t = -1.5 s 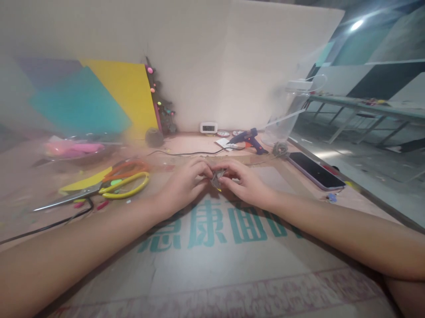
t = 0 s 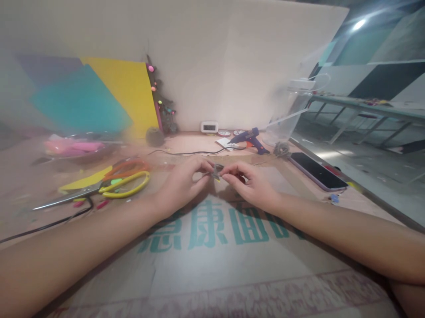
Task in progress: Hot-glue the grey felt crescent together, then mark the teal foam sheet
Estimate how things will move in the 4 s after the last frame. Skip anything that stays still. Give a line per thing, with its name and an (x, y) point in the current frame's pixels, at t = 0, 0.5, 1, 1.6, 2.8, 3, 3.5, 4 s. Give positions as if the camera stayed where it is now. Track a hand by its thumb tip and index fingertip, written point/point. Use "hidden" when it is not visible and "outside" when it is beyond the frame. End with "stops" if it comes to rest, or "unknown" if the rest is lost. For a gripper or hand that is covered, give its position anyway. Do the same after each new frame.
left hand: (208, 175)/(212, 173) (207, 172)/(210, 170) (212, 175)/(213, 171) (214, 178)/(216, 175) stops
right hand: (224, 176)/(221, 177) (224, 176)/(220, 172) (223, 177)/(221, 176) (225, 178)/(223, 179) (226, 175)/(228, 178) (226, 175)/(225, 178) (222, 184)/(219, 175) (223, 180)/(222, 179)

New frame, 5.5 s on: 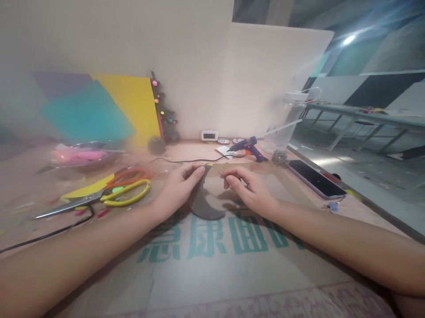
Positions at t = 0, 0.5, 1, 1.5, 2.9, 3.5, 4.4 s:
grey felt crescent: (199, 201) (199, 212) (199, 216) (200, 219) (197, 221) (197, 215) (224, 225)
left hand: (207, 168)/(209, 175) (214, 177)/(216, 173) (215, 182)/(219, 175) (216, 184)/(219, 173) (216, 180)/(214, 185) (211, 173)/(213, 170) (215, 206)/(223, 202)
right hand: (227, 177)/(223, 180) (224, 180)/(223, 173) (223, 184)/(223, 185) (224, 181)/(223, 184) (222, 187)/(224, 190) (221, 181)/(225, 189) (221, 180)/(226, 190)

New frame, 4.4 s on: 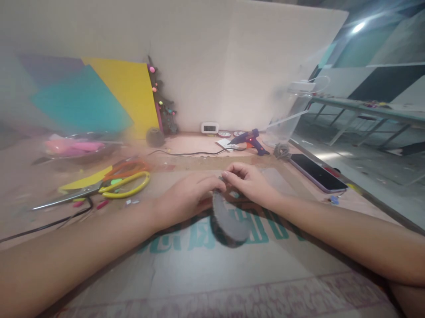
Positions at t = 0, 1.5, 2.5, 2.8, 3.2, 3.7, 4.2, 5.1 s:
grey felt crescent: (224, 217) (177, 165) (180, 166) (187, 164) (176, 154) stops
blue hot glue gun: (249, 138) (249, 138) (250, 135) (248, 140) (244, 151) (245, 160) (243, 162) (240, 166)
left hand: (216, 198)/(223, 194) (210, 161)/(199, 182) (210, 171)/(216, 174) (210, 165)/(212, 173) (198, 152)/(197, 168) (197, 152)/(195, 163) (196, 151)/(195, 160) (196, 151)/(195, 160)
right hand: (222, 173)/(227, 183) (236, 168)/(236, 168) (258, 148)/(257, 137) unknown

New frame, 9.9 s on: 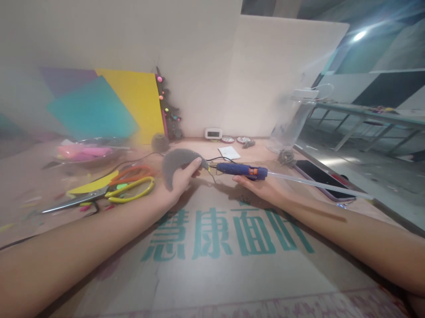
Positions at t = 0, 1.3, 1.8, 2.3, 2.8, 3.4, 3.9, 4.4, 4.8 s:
grey felt crescent: (177, 158) (185, 165) (185, 166) (185, 170) (195, 179) (191, 173) stops
left hand: (202, 157)/(200, 166) (213, 168)/(210, 171) (211, 167)/(208, 177) (210, 168)/(207, 177) (217, 179)/(216, 170) (216, 175)/(216, 186) (218, 177)/(216, 187) (215, 173)/(215, 183) (215, 174)/(215, 185)

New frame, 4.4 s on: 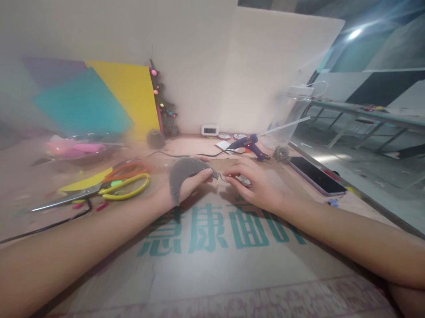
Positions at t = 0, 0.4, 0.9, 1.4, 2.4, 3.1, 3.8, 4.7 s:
grey felt crescent: (185, 168) (186, 169) (188, 173) (190, 175) (191, 176) (193, 180) (190, 176) (188, 174)
left hand: (212, 169)/(211, 179) (211, 170)/(212, 181) (214, 175)/(214, 183) (216, 179)/(213, 186) (214, 175)/(214, 172) (216, 180)/(217, 170) (215, 180)/(211, 187) (216, 179)/(215, 185)
right hand: (228, 178)/(226, 179) (227, 179)/(222, 182) (226, 174)/(230, 179) (222, 181)/(225, 185) (221, 184)/(221, 186) (221, 185)/(223, 188) (220, 183)/(227, 192) (234, 157)/(229, 166)

